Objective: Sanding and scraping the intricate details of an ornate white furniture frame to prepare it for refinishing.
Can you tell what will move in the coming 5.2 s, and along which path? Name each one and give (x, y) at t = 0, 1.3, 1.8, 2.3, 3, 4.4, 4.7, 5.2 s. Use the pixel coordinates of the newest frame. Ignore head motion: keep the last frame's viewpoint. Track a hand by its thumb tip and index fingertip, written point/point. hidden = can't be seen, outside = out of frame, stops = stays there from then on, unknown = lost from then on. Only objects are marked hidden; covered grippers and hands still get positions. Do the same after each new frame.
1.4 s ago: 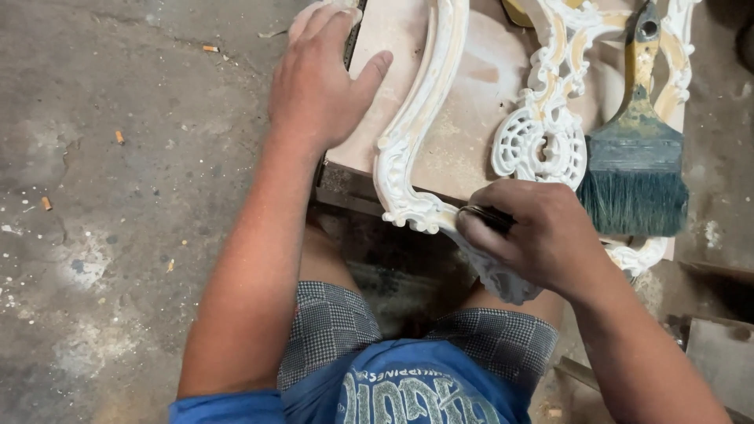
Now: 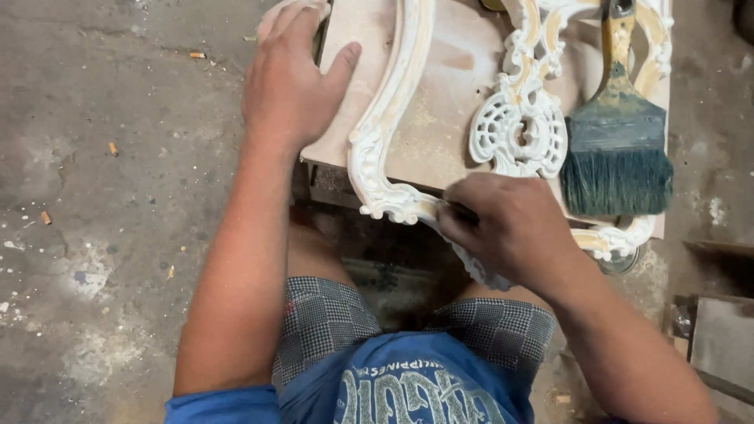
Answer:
folded dark sandpaper piece: (462, 213) hidden (373, 183) (447, 198) (492, 229) hidden hidden (504, 231)
right hand: (435, 210)/(448, 216) (550, 332)/(538, 334) (669, 347)/(637, 333) (712, 201)/(723, 172) (639, 170)/(663, 150) (632, 174)/(659, 154) stops

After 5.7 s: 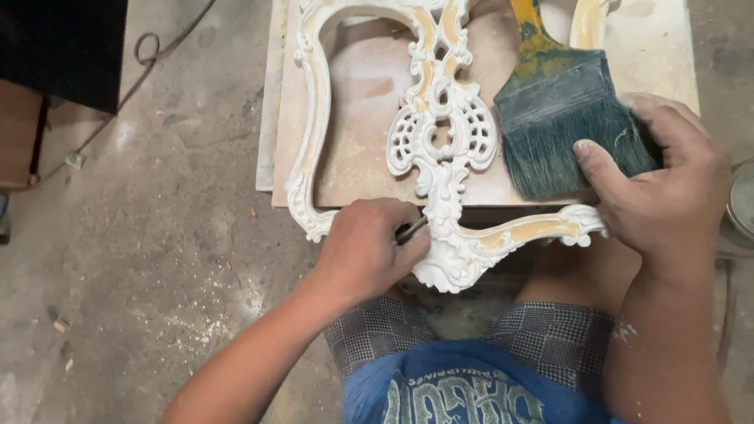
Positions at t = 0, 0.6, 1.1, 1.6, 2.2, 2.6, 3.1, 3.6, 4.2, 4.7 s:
folded dark sandpaper piece: (410, 231) (381, 229) (399, 231) (393, 227) (400, 231) (356, 218) (411, 278) (409, 224) (368, 228) (340, 223)
left hand: (426, 229)/(401, 249) (380, 234)/(371, 230) (396, 236)/(374, 232) (393, 234)/(372, 228) (403, 229)/(382, 235) (329, 208)/(325, 221) (402, 299)/(389, 270) (372, 250)/(332, 167) (369, 239)/(335, 167) (367, 238)/(331, 167)
right hand: (585, 143)/(619, 103) (590, 140)/(623, 103) (597, 139)/(631, 102) (599, 138)/(632, 102) (599, 136)/(632, 101) (597, 137)/(632, 98) (435, 303)/(428, 276) (425, 246)/(390, 224) (391, 256)/(356, 228) (371, 241)/(344, 222)

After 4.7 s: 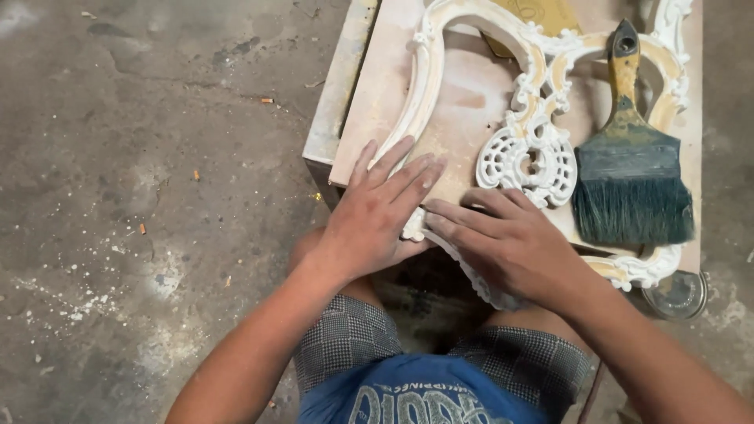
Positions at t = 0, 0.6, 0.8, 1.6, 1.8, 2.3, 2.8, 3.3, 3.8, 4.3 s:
folded dark sandpaper piece: (429, 219) (457, 235) (484, 244) (467, 232) (486, 236) (599, 239) (521, 239) (486, 233) (494, 232) (463, 212)
left hand: (434, 240)/(444, 160) (441, 236)/(445, 159) (442, 238)/(446, 158) (444, 236)/(447, 156) (440, 241)/(447, 157) (449, 281)/(492, 234) (443, 255)/(447, 193) (443, 242)/(445, 194) (428, 250)/(419, 188) (425, 242)/(416, 189)
right hand: (461, 246)/(435, 219) (478, 270)/(458, 226) (494, 277)/(467, 240) (496, 273)/(467, 231) (513, 282)/(480, 242) (604, 271)/(586, 245) (505, 244)/(518, 224) (481, 240)/(494, 233) (478, 247)/(491, 230) (443, 219)/(458, 198)

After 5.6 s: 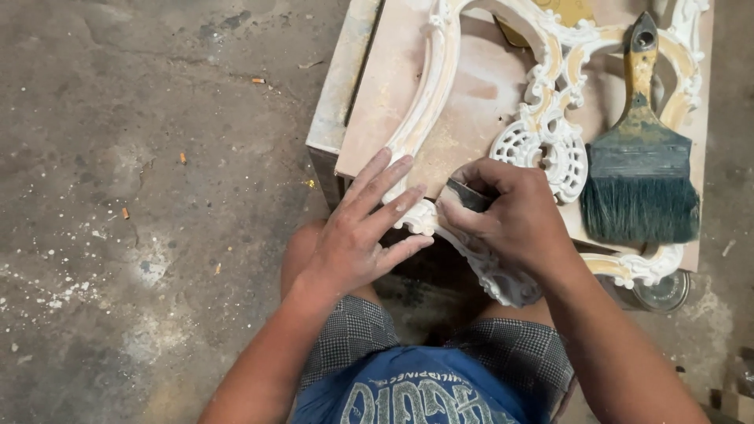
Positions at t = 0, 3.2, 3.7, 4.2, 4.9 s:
folded dark sandpaper piece: (469, 194) hidden (539, 374) (540, 313) (460, 221)
right hand: (443, 203)/(455, 199) (639, 387)/(620, 379) (549, 393)/(551, 373) (542, 325)/(550, 303) (467, 231)/(463, 210)

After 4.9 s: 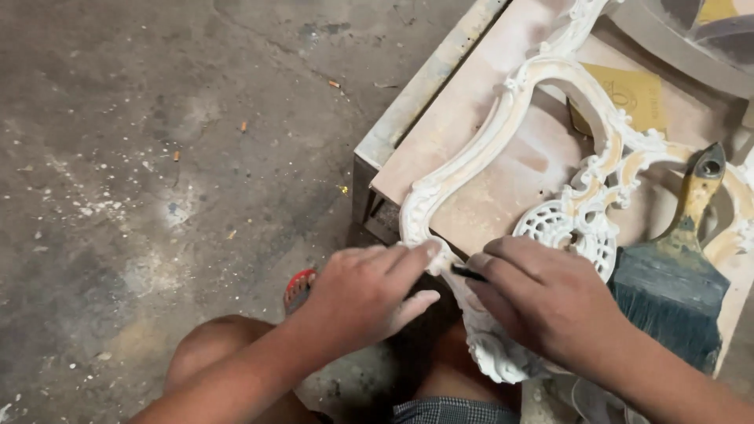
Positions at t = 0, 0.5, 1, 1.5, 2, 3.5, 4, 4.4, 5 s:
folded dark sandpaper piece: (468, 273) (448, 258) (445, 261) (447, 261) (450, 264) (446, 258) (458, 270) (460, 268) (465, 274)
left hand: (432, 298)/(430, 248) (431, 279)/(435, 183) (429, 283)/(437, 182) stops
right hand: (471, 286)/(474, 264) (456, 274)/(454, 262) (458, 281)/(452, 256) (453, 290)/(450, 267) (453, 285)/(453, 270) (449, 279)/(450, 263) (458, 284)/(467, 268) (456, 280)/(467, 264) (460, 288)/(469, 273)

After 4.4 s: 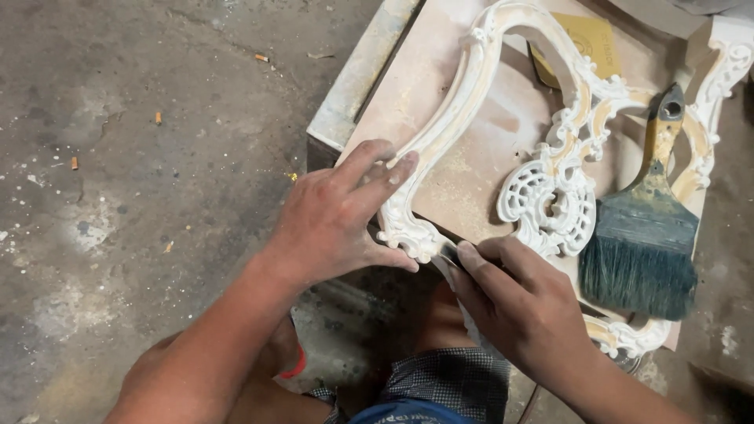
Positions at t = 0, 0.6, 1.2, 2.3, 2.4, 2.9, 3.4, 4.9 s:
folded dark sandpaper piece: (452, 256) (457, 261) (464, 267) (461, 261) (448, 254) (464, 267) (466, 269) (457, 265)
right hand: (448, 269)/(460, 250) (453, 277)/(462, 259) (461, 281)/(470, 266) (457, 280)/(470, 266) (443, 266)/(453, 261) (460, 283)/(471, 278) (453, 278)/(459, 259) (436, 266)/(447, 248)

